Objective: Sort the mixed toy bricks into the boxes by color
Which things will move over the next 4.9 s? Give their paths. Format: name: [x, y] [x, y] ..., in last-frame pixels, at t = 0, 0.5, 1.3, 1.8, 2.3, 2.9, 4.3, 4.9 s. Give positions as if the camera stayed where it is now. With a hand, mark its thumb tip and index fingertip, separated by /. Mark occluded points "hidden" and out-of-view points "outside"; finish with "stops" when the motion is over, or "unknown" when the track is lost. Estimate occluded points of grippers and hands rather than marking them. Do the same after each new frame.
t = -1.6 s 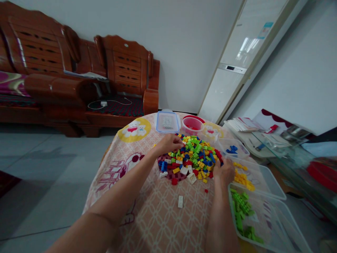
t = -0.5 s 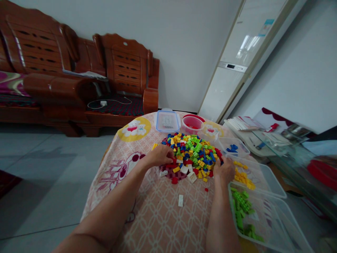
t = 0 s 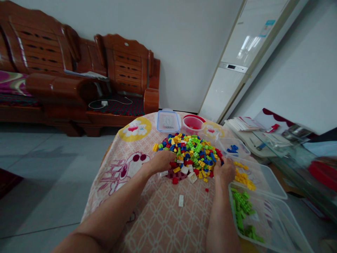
left hand: [168, 165]/[171, 164] [176, 157]/[177, 158] [178, 153]/[179, 154] [168, 154]/[172, 155] [173, 157]/[174, 158] [171, 155]/[172, 155] [176, 160]/[176, 160] [172, 157]/[173, 158]

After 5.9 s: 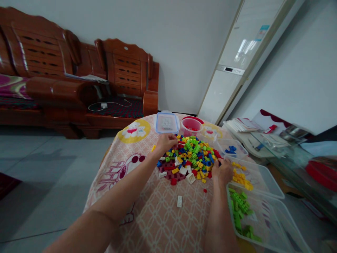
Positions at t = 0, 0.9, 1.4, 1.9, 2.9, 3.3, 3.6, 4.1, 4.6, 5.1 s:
small red brick: hidden hidden hidden hidden hidden [172, 164] [173, 157] [184, 135] hidden hidden
left hand: [178, 142]/[177, 142] [172, 164]/[174, 164] [169, 161]/[173, 162] [173, 154]/[177, 153] [171, 160]/[174, 162] [170, 165]/[173, 166] [172, 160]/[174, 160] [183, 138]/[184, 139] [182, 140]/[185, 139] [168, 168]/[171, 168]

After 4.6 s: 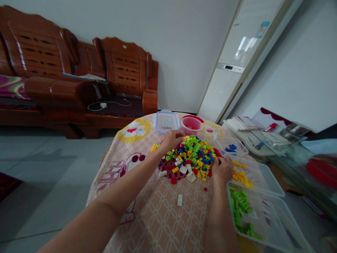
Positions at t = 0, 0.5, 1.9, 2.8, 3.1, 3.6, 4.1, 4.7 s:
small red brick: hidden hidden hidden [175, 150] [173, 148] [177, 143] [186, 127] hidden
left hand: [182, 139]/[185, 138] [168, 167]/[171, 167] unknown

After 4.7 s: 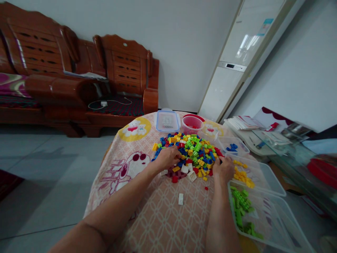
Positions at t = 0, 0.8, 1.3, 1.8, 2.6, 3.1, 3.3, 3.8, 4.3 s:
small red brick: hidden hidden hidden [174, 157] [178, 155] [189, 122] hidden hidden hidden
left hand: [177, 160]/[179, 160] [176, 162]/[178, 162] [169, 157]/[169, 156] [170, 159]/[173, 160] [176, 158]/[178, 158] [191, 122]/[190, 117] [185, 131]/[186, 126] [178, 159]/[181, 160] [175, 157]/[178, 158]

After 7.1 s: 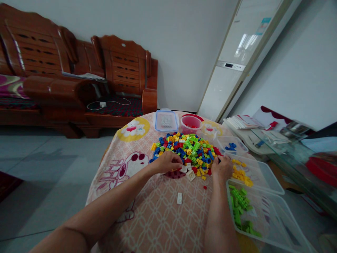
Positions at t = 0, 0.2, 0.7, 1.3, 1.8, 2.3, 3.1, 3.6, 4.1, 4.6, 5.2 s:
red square brick: [180, 167] [186, 148] hidden hidden hidden hidden hidden hidden hidden hidden hidden
small red brick: hidden hidden hidden hidden hidden hidden hidden [182, 162] [183, 153] [191, 124] hidden
left hand: [180, 166]/[181, 168] [187, 148]/[187, 150] [187, 139]/[190, 136] [176, 162]/[179, 161] [176, 162]/[183, 167] [183, 164]/[181, 161] [178, 164]/[179, 162] [181, 163]/[179, 162] [183, 154]/[183, 156] [191, 124]/[191, 120] [186, 158]/[182, 159]

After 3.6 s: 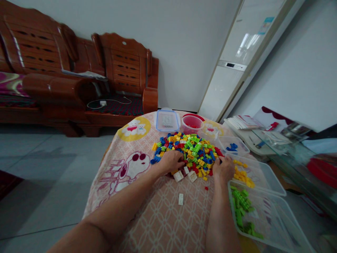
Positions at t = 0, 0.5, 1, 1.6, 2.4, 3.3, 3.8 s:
small red brick: [183, 162] [184, 153] [192, 124] hidden hidden hidden hidden
small red brick: hidden hidden hidden hidden hidden [184, 161] [178, 150]
left hand: [183, 163]/[181, 162] [185, 154]/[184, 156] [192, 124]/[192, 120] [187, 159]/[183, 160] [182, 160]/[183, 159] [184, 161]/[183, 160] [175, 152]/[176, 152]

